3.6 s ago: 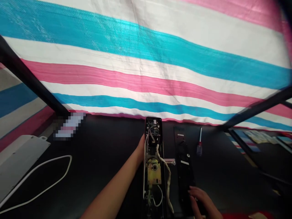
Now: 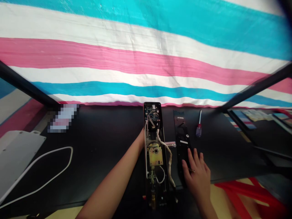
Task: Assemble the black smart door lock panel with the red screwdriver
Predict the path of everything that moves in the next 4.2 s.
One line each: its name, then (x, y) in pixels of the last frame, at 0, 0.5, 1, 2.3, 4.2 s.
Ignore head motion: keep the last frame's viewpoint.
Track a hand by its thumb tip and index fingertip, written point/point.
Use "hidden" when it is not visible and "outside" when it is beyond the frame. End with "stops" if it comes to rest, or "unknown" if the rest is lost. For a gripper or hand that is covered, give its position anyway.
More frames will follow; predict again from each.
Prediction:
black lock back plate: (183, 145) (184, 146) (184, 146) (185, 146) (191, 150)
right hand: (184, 162)/(189, 150) (192, 166)/(190, 152) (193, 167)/(192, 153) (194, 168)/(196, 155) (194, 168)/(199, 181)

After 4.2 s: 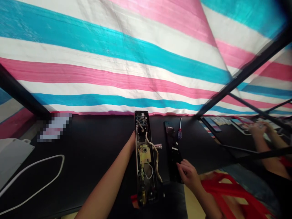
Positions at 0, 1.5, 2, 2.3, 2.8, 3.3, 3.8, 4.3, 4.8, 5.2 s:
black lock back plate: (174, 150) (158, 157) (150, 170) (150, 169) (150, 167) (152, 168) (147, 159) stops
white wrapped lock cable: (157, 156) hidden (166, 151) (158, 156) (142, 165) (155, 162) (164, 169) (156, 174) (145, 166) (145, 166)
left hand: (144, 126)/(145, 129) (160, 168)/(159, 163) (147, 187)/(149, 182) unknown
right hand: (176, 164)/(181, 175) (165, 169)/(163, 158) (166, 151)/(169, 150) (166, 138)/(167, 138) (171, 168)/(168, 160) (160, 170)/(152, 168) (189, 217)/(179, 189) (177, 176)/(166, 171) (166, 168)/(161, 162) (153, 166)/(153, 153)

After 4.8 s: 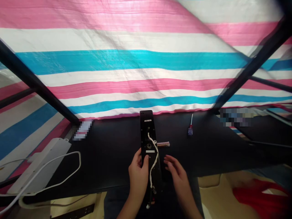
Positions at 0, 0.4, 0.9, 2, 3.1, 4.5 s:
left hand: (147, 155)/(144, 148) (147, 159)/(144, 150) (147, 164)/(145, 151) (144, 152)/(138, 142) (143, 114)/(146, 115) (149, 112)/(145, 113)
right hand: (170, 163)/(167, 158) (157, 161)/(158, 149) (158, 161)/(160, 149) (155, 159)/(157, 145) (154, 162)/(158, 145) (153, 156)/(157, 143)

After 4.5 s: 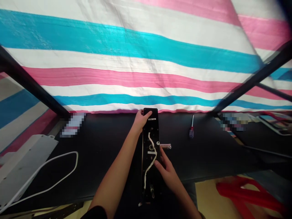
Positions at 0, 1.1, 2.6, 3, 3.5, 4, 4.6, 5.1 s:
black lock back plate: (151, 154) (150, 152) (152, 153) (152, 153) (153, 152) (153, 151) (159, 148) (157, 149)
white wrapped lock cable: (152, 162) (147, 159) (165, 155) (158, 156) stops
left hand: (152, 111)/(148, 111) (152, 114)/(146, 109) (147, 113)/(146, 107) (148, 116)/(146, 107) (148, 115)/(146, 108) (141, 110)/(144, 109) (143, 111)/(144, 109) (151, 123)/(146, 106)
right hand: (155, 160)/(158, 145) (153, 156)/(145, 149) (166, 153)/(162, 145) (158, 130)/(157, 125) (153, 126)/(151, 125) (150, 128)/(148, 128) (164, 132)/(162, 130) (162, 132)/(159, 130)

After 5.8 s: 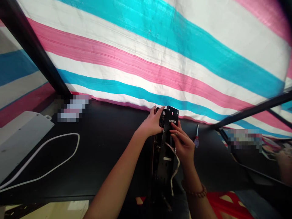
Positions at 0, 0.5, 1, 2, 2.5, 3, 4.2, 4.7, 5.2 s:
black smart door lock body: (157, 155) (160, 157) (161, 158) (161, 157) (160, 155) (159, 155) (161, 149) stops
black lock back plate: (167, 155) (164, 157) (164, 158) (163, 157) (162, 155) (161, 154) (162, 149) stops
left hand: (166, 130)/(165, 108) (161, 114)/(159, 103) (164, 119)/(161, 105) (163, 116)/(161, 107) (159, 114)/(158, 107) (158, 116)/(154, 109) (160, 117)/(149, 105) (159, 116)/(149, 104) (160, 140)/(149, 125)
right hand: (173, 136)/(169, 133) (168, 134)/(164, 131) (166, 134)/(162, 132) (167, 130)/(170, 118) (164, 127)/(167, 118) (161, 128)/(157, 126) (171, 149)/(163, 126) (169, 148)/(162, 125) (168, 147)/(161, 126)

